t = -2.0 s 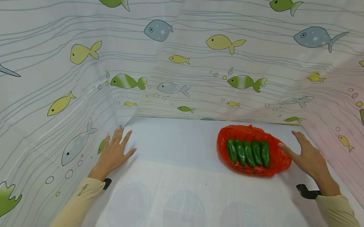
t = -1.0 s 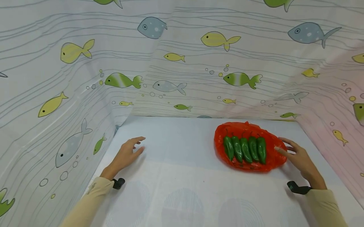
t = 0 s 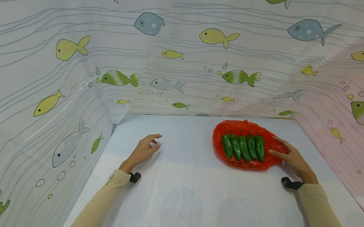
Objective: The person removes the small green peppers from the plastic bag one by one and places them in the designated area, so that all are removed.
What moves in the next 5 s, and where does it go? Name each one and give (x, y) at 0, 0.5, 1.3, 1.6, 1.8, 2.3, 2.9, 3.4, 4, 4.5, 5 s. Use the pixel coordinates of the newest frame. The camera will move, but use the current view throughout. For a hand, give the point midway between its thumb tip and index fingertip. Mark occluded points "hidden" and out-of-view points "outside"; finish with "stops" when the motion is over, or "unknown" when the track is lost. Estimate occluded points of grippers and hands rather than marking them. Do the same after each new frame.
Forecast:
left hand: (158, 141) (185, 139) (222, 137) (225, 137) (225, 137) (225, 136) (226, 142) (229, 141) (231, 139) (230, 139) (231, 143)

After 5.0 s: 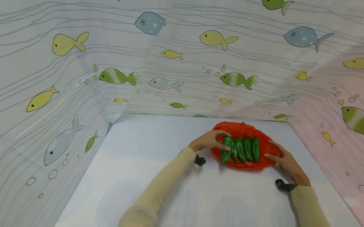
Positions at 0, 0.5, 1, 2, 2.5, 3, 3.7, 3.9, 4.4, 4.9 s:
small green pepper: (226, 149) (219, 147) (203, 143) (176, 141) (158, 141) (147, 142) (138, 143) stops
left hand: (228, 143) (222, 142) (205, 137) (176, 134) (158, 134) (146, 135) (136, 136) (137, 136) (138, 135) (141, 135)

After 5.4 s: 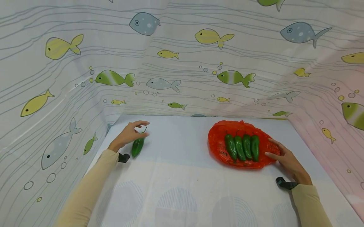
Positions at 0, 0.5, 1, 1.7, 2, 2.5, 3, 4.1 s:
left hand: (145, 129) (160, 128) (179, 128) (208, 133) (218, 136) (228, 138) (230, 139) (232, 140)

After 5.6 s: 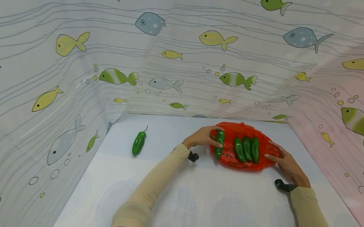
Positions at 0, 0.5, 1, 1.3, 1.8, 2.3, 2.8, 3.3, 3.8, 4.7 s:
small green pepper: (219, 144) (212, 144) (199, 143) (190, 144) (176, 142) (163, 141) (157, 141) (151, 142) stops
left hand: (221, 139) (213, 139) (200, 138) (191, 139) (176, 136) (163, 135) (157, 135) (152, 136) (149, 137) (162, 130)

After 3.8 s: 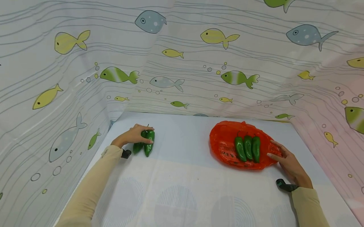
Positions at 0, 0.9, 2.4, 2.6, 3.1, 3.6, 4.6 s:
left hand: (149, 136) (163, 128) (216, 133) (222, 133) (236, 139) (241, 140) (241, 145)

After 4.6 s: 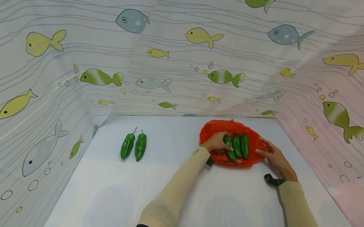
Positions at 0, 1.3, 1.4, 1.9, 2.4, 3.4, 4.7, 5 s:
small green pepper: (229, 149) (227, 147) (227, 148) (220, 148) (213, 147) (183, 145) (151, 146) (149, 146)
left hand: (230, 143) (228, 140) (226, 140) (221, 141) (213, 140) (183, 138) (150, 138) (149, 139)

